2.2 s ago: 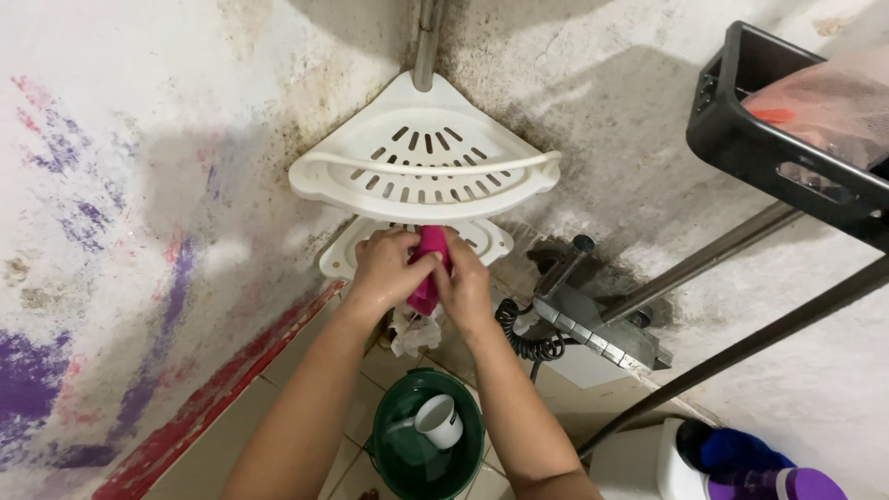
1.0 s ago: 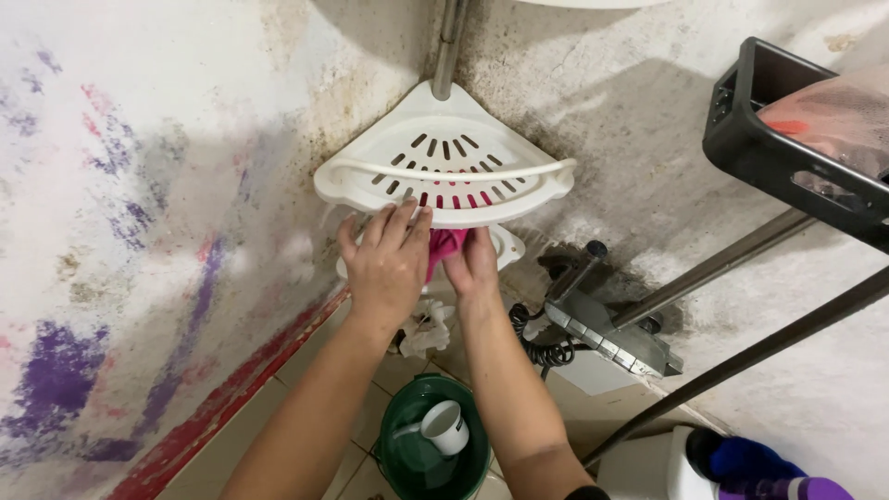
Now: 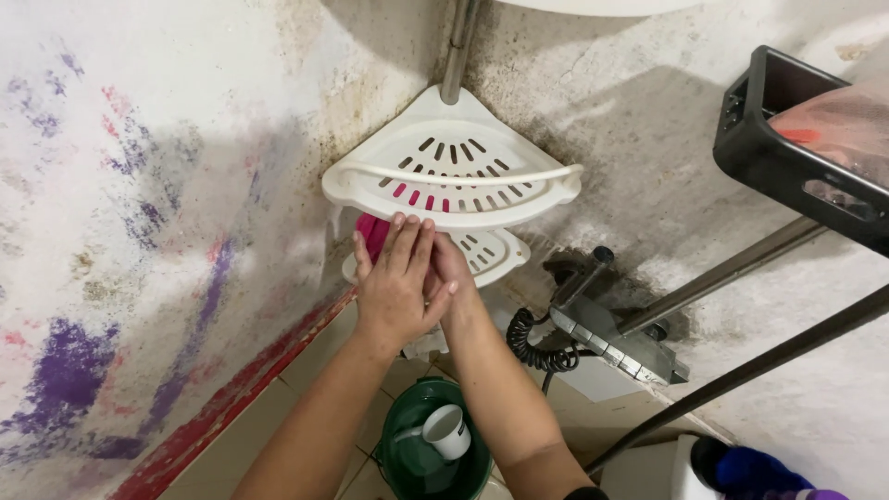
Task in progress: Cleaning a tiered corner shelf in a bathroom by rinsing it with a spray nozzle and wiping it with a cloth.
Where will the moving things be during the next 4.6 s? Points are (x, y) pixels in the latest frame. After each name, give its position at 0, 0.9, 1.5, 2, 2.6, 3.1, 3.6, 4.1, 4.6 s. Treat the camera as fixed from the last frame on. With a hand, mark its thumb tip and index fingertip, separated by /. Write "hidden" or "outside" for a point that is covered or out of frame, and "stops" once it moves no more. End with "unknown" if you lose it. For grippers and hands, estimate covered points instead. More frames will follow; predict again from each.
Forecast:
pink cloth: (378, 229) (461, 160) (459, 160) (475, 232) (459, 276) (446, 353) (416, 323) (410, 324) (431, 344)
left hand: (454, 283)/(427, 223) (446, 284)/(419, 223) (449, 289)/(423, 228) (447, 291)/(421, 232) (445, 298)/(418, 242) (412, 311)/(396, 281) (412, 327)/(396, 291) (412, 332)/(396, 294) (410, 326)/(389, 293)
right hand: (437, 223)/(414, 217) (484, 188)/(464, 172) (482, 183)/(461, 168) (500, 205)/(481, 198) (479, 268)/(464, 254) (469, 348)/(449, 329) (428, 294)/(401, 281) (425, 298)/(410, 285) (434, 325)/(432, 316)

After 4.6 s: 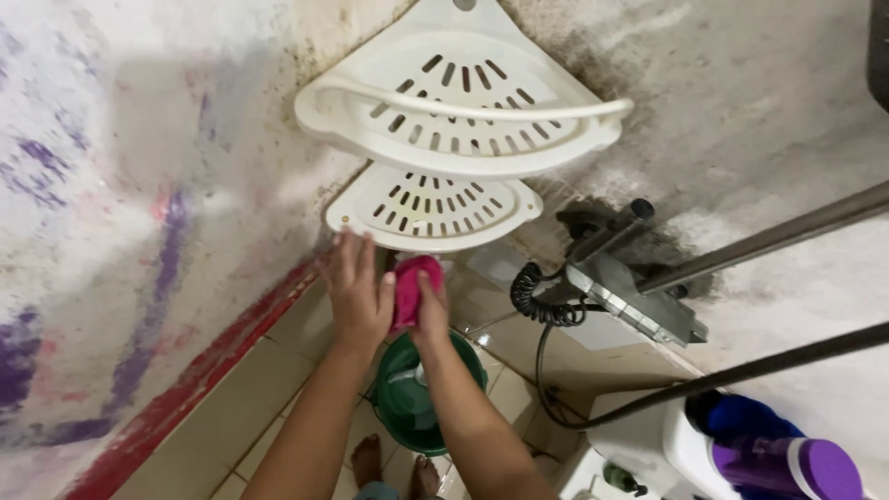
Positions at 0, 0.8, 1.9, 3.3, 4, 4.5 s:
pink cloth: (414, 289) (489, 235) (440, 279) (414, 277) (659, 292) (646, 279)
left hand: (390, 272)/(366, 233) (414, 303)/(396, 277) (382, 289)/(363, 263) (398, 277)/(378, 247) (603, 308)/(603, 286) (620, 253)/(605, 202)
right hand: (418, 269)/(416, 258) (506, 219)/(519, 212) (441, 283)/(466, 261) (426, 283)/(435, 252) (650, 285)/(692, 279) (611, 314)/(636, 289)

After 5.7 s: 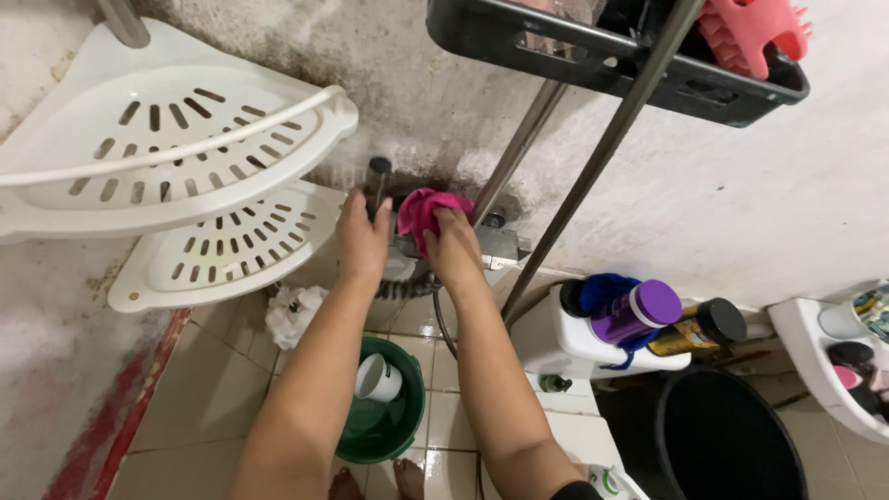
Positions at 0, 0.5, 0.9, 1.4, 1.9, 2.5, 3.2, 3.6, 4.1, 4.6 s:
metal spray nozzle with coiled hose: (375, 197) (369, 266) (403, 267) (373, 276) (365, 275) (363, 276) (355, 272) (356, 283) (359, 287) (380, 206)
left hand: (389, 200)/(368, 198) (382, 263)/(373, 264) (420, 264)/(409, 263) (380, 262)/(383, 272) (370, 262)/(377, 273) (367, 262)/(374, 270) (359, 260)/(367, 272) (351, 267)/(366, 272) (341, 267)/(366, 273) (260, 246)/(242, 233)
right hand: (428, 230)/(437, 207) (442, 293)/(452, 249) (444, 293)/(451, 251) (444, 294)/(447, 250) (445, 294)/(446, 247) (446, 266)/(439, 275) (446, 250)/(430, 273) (442, 260)/(423, 283) (360, 291)/(368, 280) (389, 220)/(390, 191)

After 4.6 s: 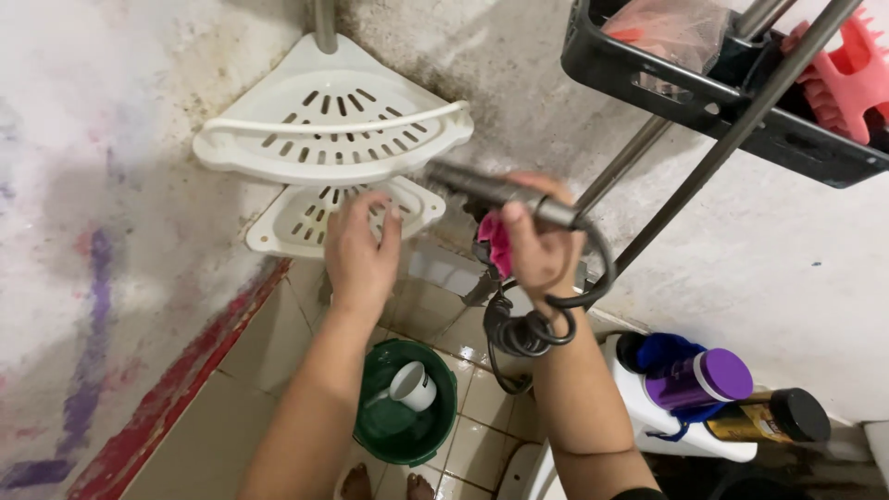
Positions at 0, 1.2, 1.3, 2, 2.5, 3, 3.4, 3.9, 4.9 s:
metal spray nozzle with coiled hose: (503, 193) (455, 102) (485, 93) (548, 198) (461, 269) (373, 328) (401, 323) (473, 299) (448, 315)
left hand: (395, 213)/(383, 200) (344, 170)/(301, 140) (359, 176)/(321, 145) (424, 224)/(428, 187) (393, 291)/(373, 257) (352, 304)/(305, 282) (367, 311)/(333, 283) (411, 304)/(386, 270) (374, 312)/(351, 285)
right hand: (508, 205)/(511, 185) (479, 91)/(476, 76) (489, 93)/(500, 72) (554, 197)/(564, 186) (469, 270)/(470, 259) (380, 354)/(387, 327) (399, 346)/(406, 321) (468, 313)/(483, 295) (446, 327)/(452, 309)

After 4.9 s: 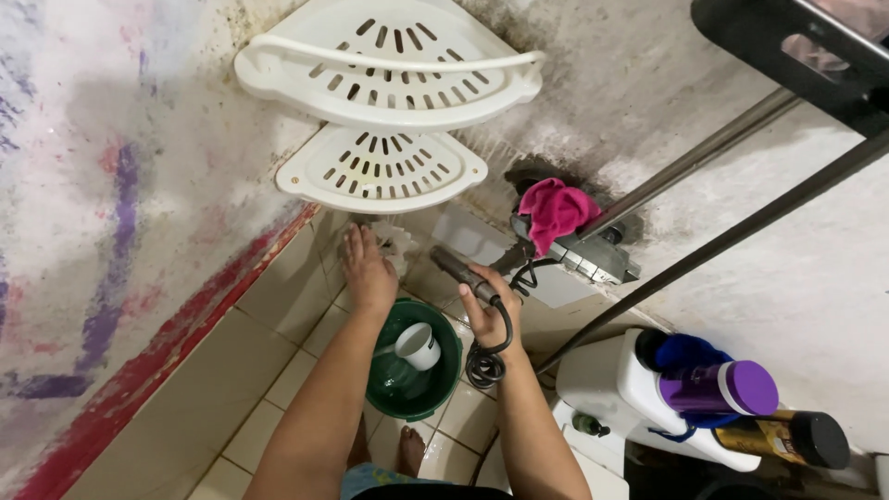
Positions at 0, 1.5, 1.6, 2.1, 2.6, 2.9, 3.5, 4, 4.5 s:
metal spray nozzle with coiled hose: (465, 275) (446, 268) (431, 272) (412, 244) (473, 234) (521, 246) (490, 248) (428, 248) (437, 234)
left hand: (385, 258)/(364, 225) (368, 252)/(337, 216) (364, 250)/(330, 213) (347, 229)/(310, 192) (400, 228)/(380, 191) (417, 234)/(399, 196) (410, 237)/(393, 198) (360, 237)/(327, 195) (354, 230)/(314, 190)
right hand: (461, 287)/(471, 270) (448, 294)/(459, 269) (438, 293)/(449, 265) (419, 265)/(428, 236) (477, 251)/(491, 226) (520, 259)/(536, 238) (491, 267)/(504, 245) (436, 267)/(445, 241) (435, 259)/(447, 231)

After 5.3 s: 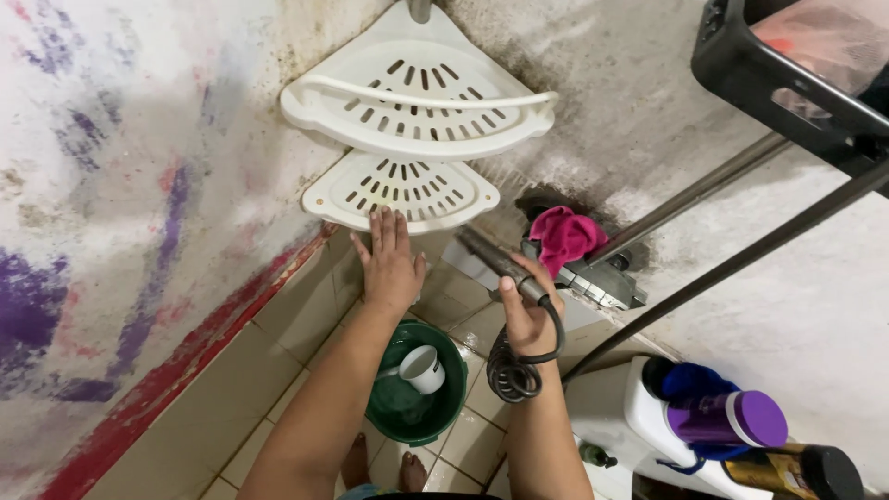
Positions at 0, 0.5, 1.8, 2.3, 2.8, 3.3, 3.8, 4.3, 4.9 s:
metal spray nozzle with coiled hose: (501, 264) (525, 273) (463, 274) (447, 271) (447, 282) (480, 294) (472, 298) (446, 297) (485, 284)
left hand: (420, 255)/(397, 215) (435, 261)/(414, 217) (382, 260)/(350, 216) (375, 256)/(339, 215) (384, 266)/(348, 226) (418, 289)/(392, 246) (416, 291)/(385, 250) (395, 279)/(353, 244) (430, 269)/(404, 228)
right hand: (504, 280)/(513, 260) (527, 286)/(535, 268) (474, 291)/(477, 268) (459, 290)/(463, 265) (453, 303)/(460, 276) (477, 312)/(490, 289) (477, 322)/(483, 296) (445, 326)/(456, 296) (481, 305)/(498, 282)

